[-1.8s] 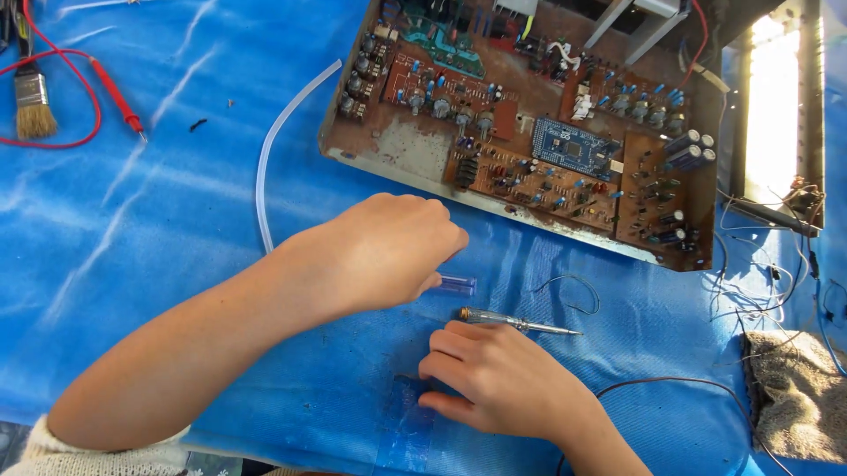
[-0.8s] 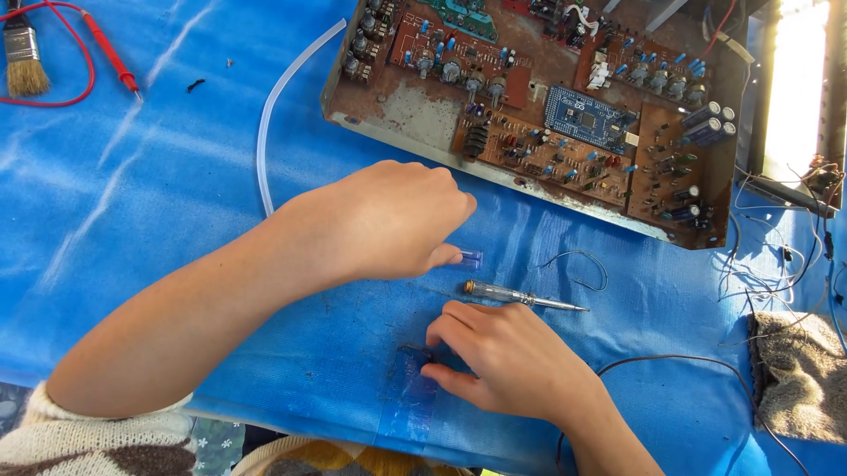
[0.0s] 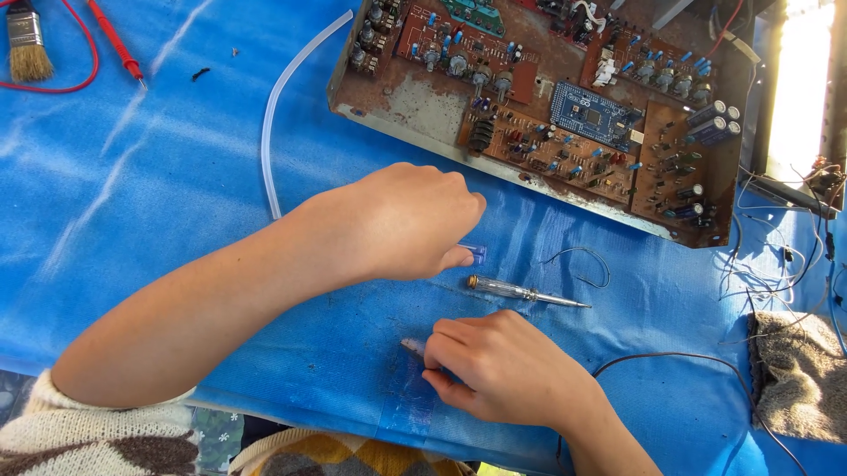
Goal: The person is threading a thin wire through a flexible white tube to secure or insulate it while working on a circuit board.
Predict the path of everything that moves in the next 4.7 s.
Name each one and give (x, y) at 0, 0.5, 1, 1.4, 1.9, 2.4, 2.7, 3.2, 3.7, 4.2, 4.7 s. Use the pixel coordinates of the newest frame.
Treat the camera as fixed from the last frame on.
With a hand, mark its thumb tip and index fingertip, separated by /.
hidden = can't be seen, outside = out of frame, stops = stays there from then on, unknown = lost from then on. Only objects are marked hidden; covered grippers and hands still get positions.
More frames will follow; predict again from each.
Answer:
thin grey wire: (586, 251) (586, 251) (586, 251) (586, 251) (586, 251) (586, 251) (586, 251) (586, 251) (586, 251) (579, 249) (566, 248)
left hand: (466, 261)/(449, 227) (445, 284)/(449, 242) (444, 281)/(450, 236) (450, 281)/(451, 236) (450, 279)/(449, 232) (450, 280)/(449, 235) (448, 275)/(447, 239) (452, 261)/(441, 231) (434, 253)/(423, 236) (434, 255)/(444, 226) (458, 270)/(480, 225)
right hand: (428, 371)/(445, 371) (426, 379)/(446, 380) (427, 381)/(447, 381) (436, 353)/(456, 356) (440, 347)/(468, 350) (417, 359)/(451, 358) (419, 339)/(451, 344) (508, 318)/(538, 333) (505, 307)/(506, 289) (587, 262)/(581, 259) (561, 273)/(546, 256)

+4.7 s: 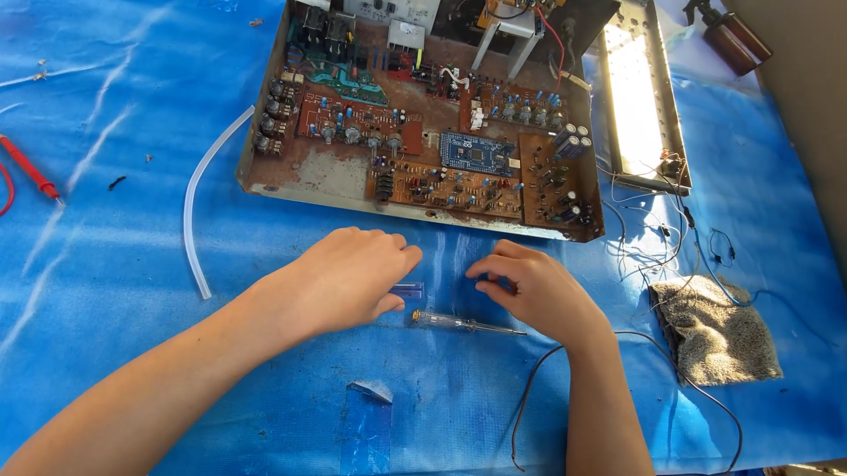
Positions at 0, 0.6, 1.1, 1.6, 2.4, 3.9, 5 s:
thin grey wire: (482, 265) (464, 267) (460, 269) (452, 276) (462, 272) (461, 272) (468, 273)
left hand: (392, 305)/(405, 261) (452, 291)/(453, 261) (458, 277)/(450, 267) (445, 268)/(433, 272) (453, 265)/(447, 266) (466, 284)/(448, 269) (460, 270)/(453, 269)
right hand: (484, 287)/(469, 276) (470, 270)/(463, 268) (461, 273)/(459, 262) (456, 281)/(456, 267) (471, 273)/(470, 266) stops

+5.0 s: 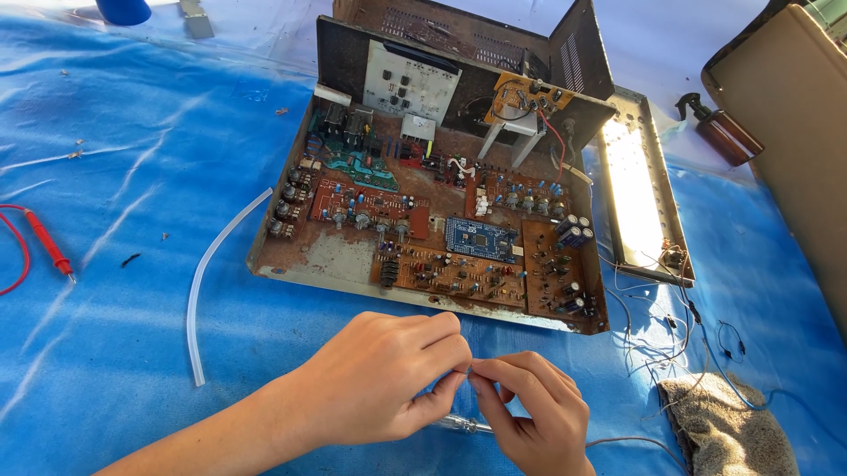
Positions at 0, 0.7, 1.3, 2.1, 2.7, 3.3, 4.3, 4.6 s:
thin grey wire: (470, 372) (474, 371) (467, 366) (480, 339) (483, 337) (467, 352) (475, 341) (474, 345)
left hand: (462, 376)/(455, 373) (461, 372)/(456, 369) (462, 359)/(450, 357) (456, 347)/(434, 345) (442, 334)/(435, 336) (430, 307)/(417, 320) (445, 314)/(444, 311) (440, 312)/(440, 311)
right hand: (474, 375)/(474, 368) (480, 376)/(482, 368) (471, 377)/(475, 364) (494, 354)/(492, 337) (497, 364)/(503, 344) (485, 387)/(485, 369) (489, 369)/(488, 349) (484, 375)/(482, 353)

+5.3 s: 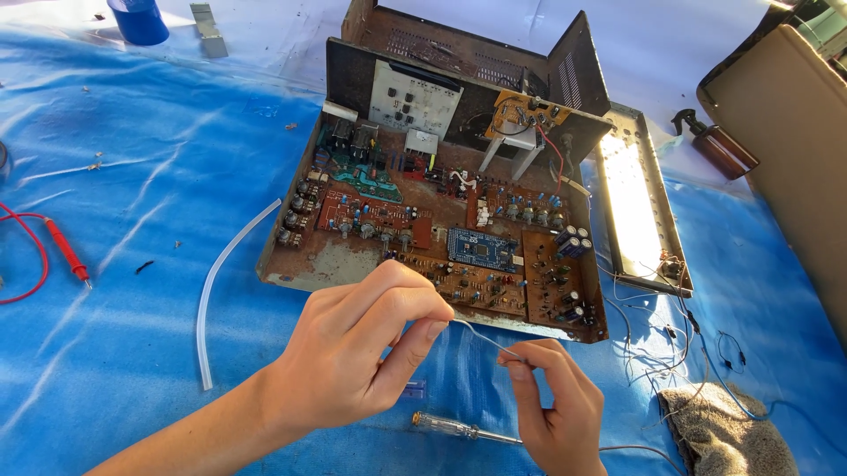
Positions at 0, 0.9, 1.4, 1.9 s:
thin grey wire: (491, 341) (492, 332) (442, 341) (479, 369)
left hand: (436, 319)/(444, 313) (415, 280)/(420, 284) (414, 285)/(410, 297) (445, 322)/(443, 319)
right hand: (514, 364)/(508, 354) (546, 399)/(540, 390) (553, 388)/(546, 381) (450, 406)/(457, 349)

